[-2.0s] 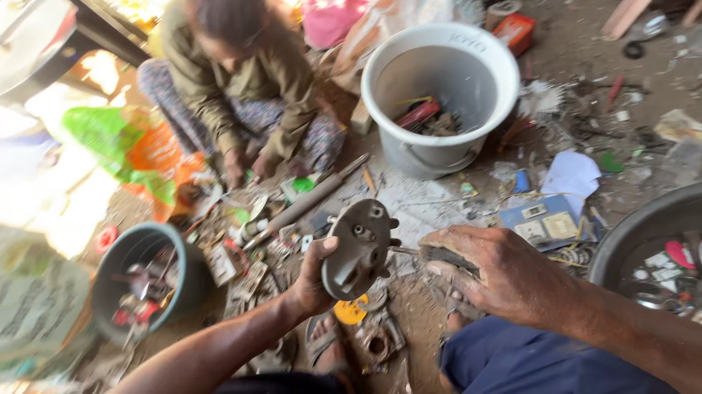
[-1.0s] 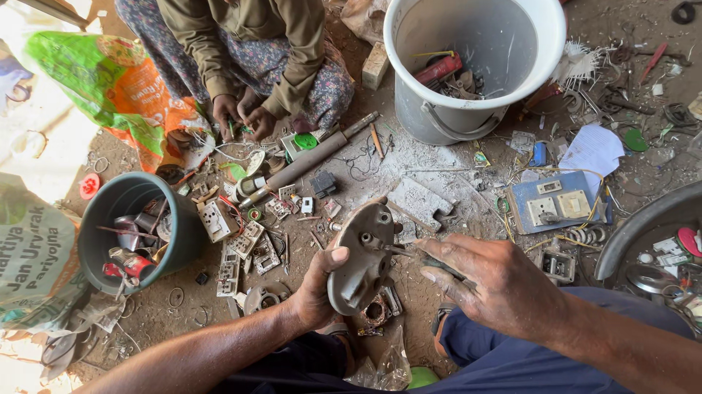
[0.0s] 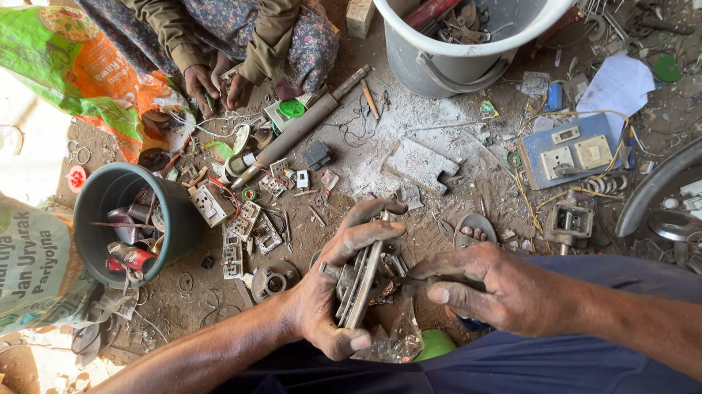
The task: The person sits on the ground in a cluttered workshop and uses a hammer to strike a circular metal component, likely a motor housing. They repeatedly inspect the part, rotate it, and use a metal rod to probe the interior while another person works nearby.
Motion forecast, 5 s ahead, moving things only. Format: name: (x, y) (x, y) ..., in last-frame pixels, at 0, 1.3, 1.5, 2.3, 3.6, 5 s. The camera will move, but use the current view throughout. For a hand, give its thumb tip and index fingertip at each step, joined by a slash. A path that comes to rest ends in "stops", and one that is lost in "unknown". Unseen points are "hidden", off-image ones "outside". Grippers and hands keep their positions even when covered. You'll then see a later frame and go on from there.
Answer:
round grey metal housing plate: (363, 276) (370, 268) (370, 267) (378, 263) (377, 259) (383, 268)
short dark-handled driver tool: (430, 280) (416, 260) (412, 255) (423, 245) (432, 238) (441, 246)
left hand: (363, 345)/(392, 233) (370, 266)/(381, 208) (360, 265)/(386, 203) (363, 234)/(390, 205) (360, 218)/(400, 239) (352, 225)/(405, 215)
right hand: (434, 296)/(410, 283) (438, 281)/(433, 253) (448, 275)/(431, 256) (441, 264)/(438, 240) (439, 269)/(438, 216) (437, 258)/(416, 229)

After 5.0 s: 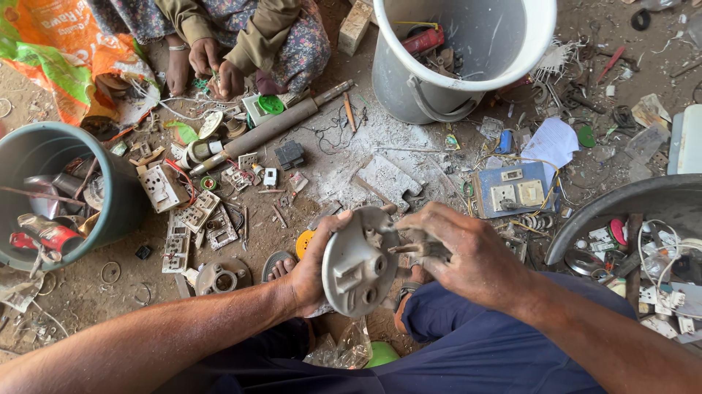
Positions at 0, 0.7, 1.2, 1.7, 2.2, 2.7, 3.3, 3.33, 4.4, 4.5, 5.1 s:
round grey metal housing plate: (360, 262) (370, 274) (362, 262) (356, 278) (375, 258) (378, 243) (372, 236) (371, 236) (363, 258) stops
short dark-handled driver tool: (419, 248) (414, 262) (459, 189) (419, 269) (433, 257) (442, 249) (458, 243) (456, 242) (424, 260) (424, 267) (419, 258)
left hand: (341, 216)/(386, 217) (359, 218)/(410, 250) (346, 213)/(393, 231) (351, 231)/(395, 259) (332, 241)/(377, 224) (356, 247)/(376, 247) (345, 252)/(364, 235) (345, 253)/(364, 235) (347, 269)/(352, 263) (350, 255)/(337, 227) (340, 224)/(336, 234)
right hand: (412, 260)/(399, 229) (406, 277)/(391, 243) (443, 193)/(438, 180) (407, 252)/(380, 255) (421, 244)/(401, 241) (443, 247)/(413, 226) (434, 250)/(425, 219) (436, 251)/(428, 221) (456, 268)/(435, 250) (453, 266)/(437, 258) (433, 272)/(426, 253)

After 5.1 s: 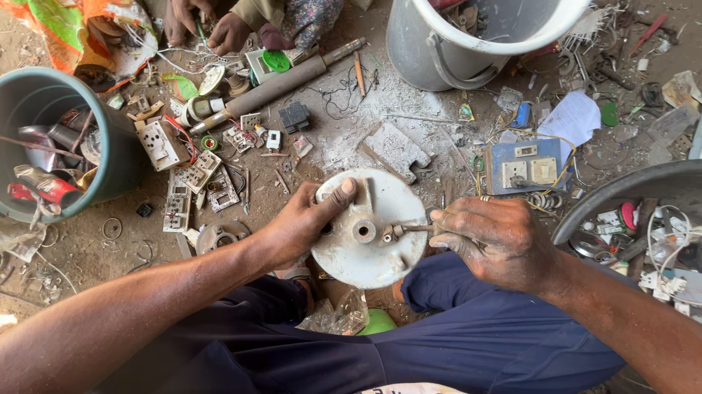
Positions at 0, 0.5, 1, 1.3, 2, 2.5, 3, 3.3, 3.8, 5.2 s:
round grey metal housing plate: (367, 229) (363, 220) (382, 212) (383, 212) (387, 209) (385, 229) (382, 227) (384, 226) (387, 226) (385, 193)
short dark-handled driver tool: (428, 228) (434, 221) (452, 200) (461, 202) (466, 197) (461, 252) (443, 280) (442, 276) (449, 271) (456, 177)
left hand: (347, 189)/(339, 201) (342, 196)/(350, 215) (341, 220)/(357, 217) (343, 228)/(369, 212) (355, 215)/(370, 215) (353, 248)/(370, 215) (350, 245)/(359, 236) (351, 243)/(364, 229) (354, 240)/(359, 218) (364, 194)/(364, 173)
right hand: (440, 242)/(436, 223) (444, 234)/(438, 212) (432, 244)/(434, 189) (425, 252)/(435, 191) (431, 214)/(438, 182) (441, 235)/(435, 222) (438, 253)/(444, 252) (440, 254)/(445, 250) (445, 249)/(443, 239) (430, 197)/(440, 186)

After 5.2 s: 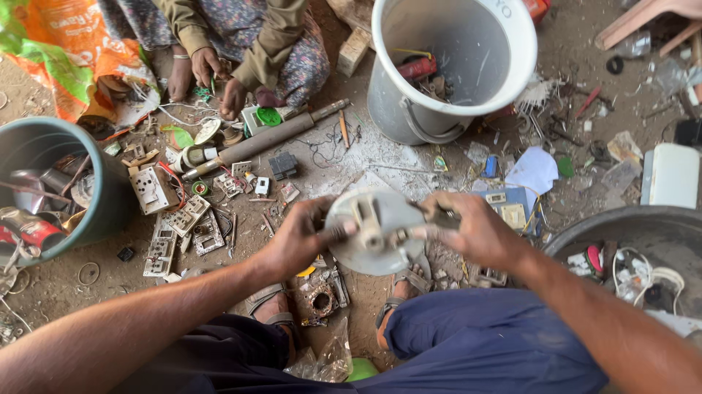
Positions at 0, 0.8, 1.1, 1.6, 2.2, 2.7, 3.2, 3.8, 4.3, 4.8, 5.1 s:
round grey metal housing plate: (374, 230) (394, 173) stops
short dark-handled driver tool: (439, 216) (371, 243) (368, 244) (368, 244) (368, 244) (368, 244) hidden hidden hidden hidden hidden
hammer: hidden (447, 278) (447, 278) (447, 278) (447, 278) (447, 278) (447, 278) (447, 278) (435, 290) (449, 209) (405, 205)
short thick metal punch: hidden hidden hidden (322, 196) (320, 182) (387, 171) (389, 178) (387, 174) (386, 175) (391, 185) (382, 176)
long thin screwdriver with reddish handle: hidden (425, 229) (425, 229) (425, 229) (425, 229) (425, 229) (431, 254) (431, 238) (437, 233) stops
left hand: (355, 230)/(355, 211) (375, 170)/(368, 164) (372, 171)/(365, 160) (323, 196)/(319, 188) (324, 183)/(324, 175) (383, 172)/(379, 161) (385, 185)/(386, 168) (386, 181)/(392, 172) (387, 186)/(389, 176) (392, 192)/(395, 180) (381, 198)/(389, 177)
right hand: (416, 234)/(425, 224) (372, 247)/(368, 235) (390, 236)/(391, 227) (415, 232)/(418, 226) (421, 233)/(421, 227) (422, 288)/(436, 270) (426, 276)/(445, 262) (409, 286)/(424, 274) (422, 306)/(436, 305) (451, 238)/(462, 216) (407, 229)/(413, 204)

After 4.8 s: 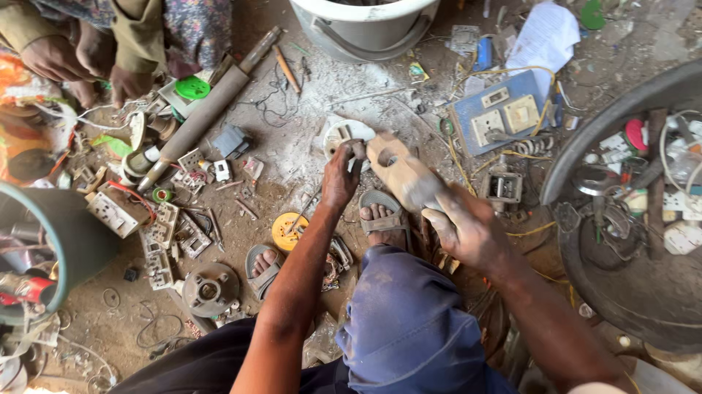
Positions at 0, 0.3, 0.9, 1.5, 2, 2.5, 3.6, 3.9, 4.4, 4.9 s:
hammer: (411, 181) (373, 178) (439, 205) (442, 191) (444, 182) (451, 201) (398, 161) (326, 176) (365, 144) (409, 182)
short thick metal punch: (356, 151) (342, 145) (314, 134) (303, 143) (319, 119) (321, 131) (338, 135) (336, 119) (330, 121) (324, 123)
left hand: (361, 159)/(358, 144) (355, 167)/(354, 141) (315, 141)/(308, 130) (312, 147)/(300, 136) (320, 126)/(312, 111) (324, 137)/(312, 118) (347, 142)/(339, 132) (345, 140)/(335, 131) (345, 142)/(330, 130) (338, 138)/(323, 121)
right hand: (430, 212)/(433, 180) (388, 200)/(384, 170) (445, 230)/(451, 203) (494, 275)/(499, 251) (484, 299)/(493, 279) (476, 293)/(485, 270) (409, 194)/(406, 155) (379, 195)/(382, 177) (402, 188)/(399, 149) (414, 214)/(414, 187)

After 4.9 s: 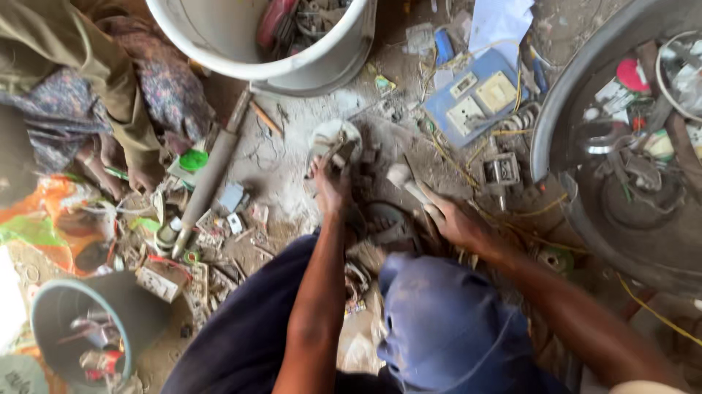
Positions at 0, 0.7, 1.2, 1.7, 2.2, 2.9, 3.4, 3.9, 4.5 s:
round grey metal housing plate: (336, 144) (336, 144) (338, 131) (270, 252) (197, 358) (178, 353) (185, 354) (216, 344) (229, 341)
hammer: (410, 185) (431, 231) stops
short thick metal punch: (328, 153) (300, 177) (281, 203) (279, 223) hidden hidden hidden hidden hidden
left hand: (344, 163)/(326, 152) (287, 183)/(285, 193) (267, 207)/(256, 212) (242, 221)/(264, 211) (216, 338)/(246, 259) (247, 333)/(241, 269) (244, 335)/(241, 265) (247, 322)/(254, 270) (239, 316)/(253, 276)
right hand: (424, 214)/(416, 189) (390, 170)/(390, 153) (343, 132)/(349, 121) (319, 204)/(304, 166) (315, 294)/(255, 326) (278, 349)/(257, 334) (285, 347)/(274, 332) (316, 311)/(281, 309) (338, 314)/(298, 326)

